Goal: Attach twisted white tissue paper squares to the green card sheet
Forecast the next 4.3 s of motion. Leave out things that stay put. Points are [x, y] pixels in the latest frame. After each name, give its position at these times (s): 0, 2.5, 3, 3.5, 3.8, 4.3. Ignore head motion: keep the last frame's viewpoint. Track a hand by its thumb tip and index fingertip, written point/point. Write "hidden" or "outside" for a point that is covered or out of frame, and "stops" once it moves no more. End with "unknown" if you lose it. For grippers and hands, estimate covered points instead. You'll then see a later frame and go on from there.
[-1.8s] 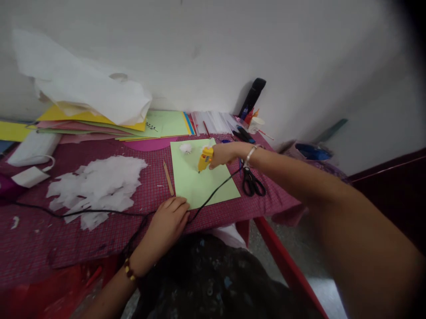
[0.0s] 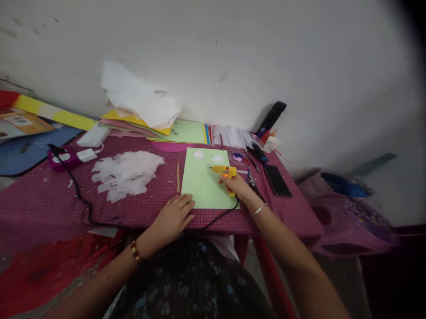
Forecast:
yellow hot glue gun: [227, 173] [33, 184] [66, 164] stops
thin wooden stick: [178, 177] [178, 177] [179, 178] [196, 184] [222, 185] [225, 171]
left hand: [193, 214]/[197, 204] [29, 202]/[14, 204] [180, 174]/[181, 177] [191, 169]/[191, 174] [212, 180]/[215, 181] [166, 168]/[166, 170]

